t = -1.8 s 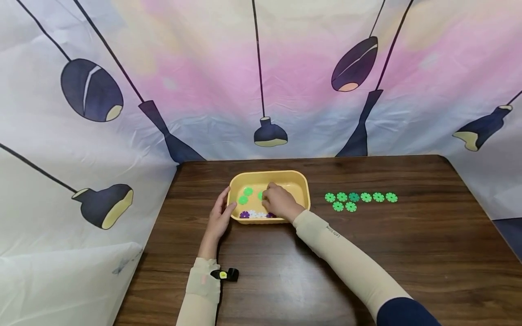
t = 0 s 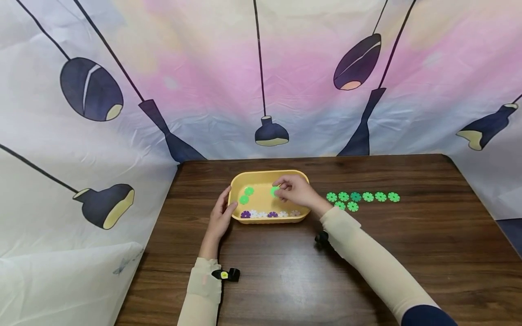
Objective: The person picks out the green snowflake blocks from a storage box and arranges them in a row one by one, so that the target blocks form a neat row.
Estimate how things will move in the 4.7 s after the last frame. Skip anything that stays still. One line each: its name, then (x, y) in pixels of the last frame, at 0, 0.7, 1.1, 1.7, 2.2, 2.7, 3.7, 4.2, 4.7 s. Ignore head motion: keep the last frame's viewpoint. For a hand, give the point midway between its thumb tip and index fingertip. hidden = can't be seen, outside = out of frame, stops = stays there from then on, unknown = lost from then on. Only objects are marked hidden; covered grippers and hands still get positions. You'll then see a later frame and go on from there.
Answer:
green snowflake block: (276, 191) (321, 190) (341, 194) (365, 204) stops
right hand: (268, 191) (314, 188) (334, 191) (358, 201) (363, 203) (364, 205) (290, 186) (249, 193) (254, 201)

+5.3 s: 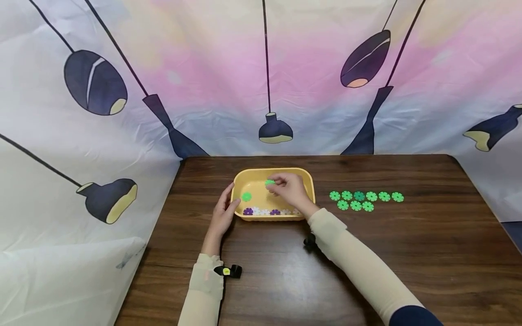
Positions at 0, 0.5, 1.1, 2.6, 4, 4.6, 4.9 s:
green snowflake block: (270, 183) (314, 186) (361, 188) (380, 206) stops
right hand: (260, 183) (309, 183) (355, 186) (380, 207) (242, 201) (246, 198) (246, 196)

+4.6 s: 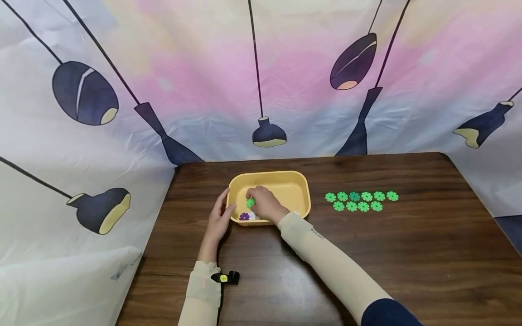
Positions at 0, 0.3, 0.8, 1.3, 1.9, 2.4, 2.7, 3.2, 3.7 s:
green snowflake block: (250, 203) (251, 199) (252, 198) (265, 196) (284, 191) (303, 188) (317, 188) (356, 191) (387, 200)
right hand: (242, 203) (242, 200) (243, 200) (257, 196) (276, 191) (296, 188) (311, 187) (352, 189) (381, 198)

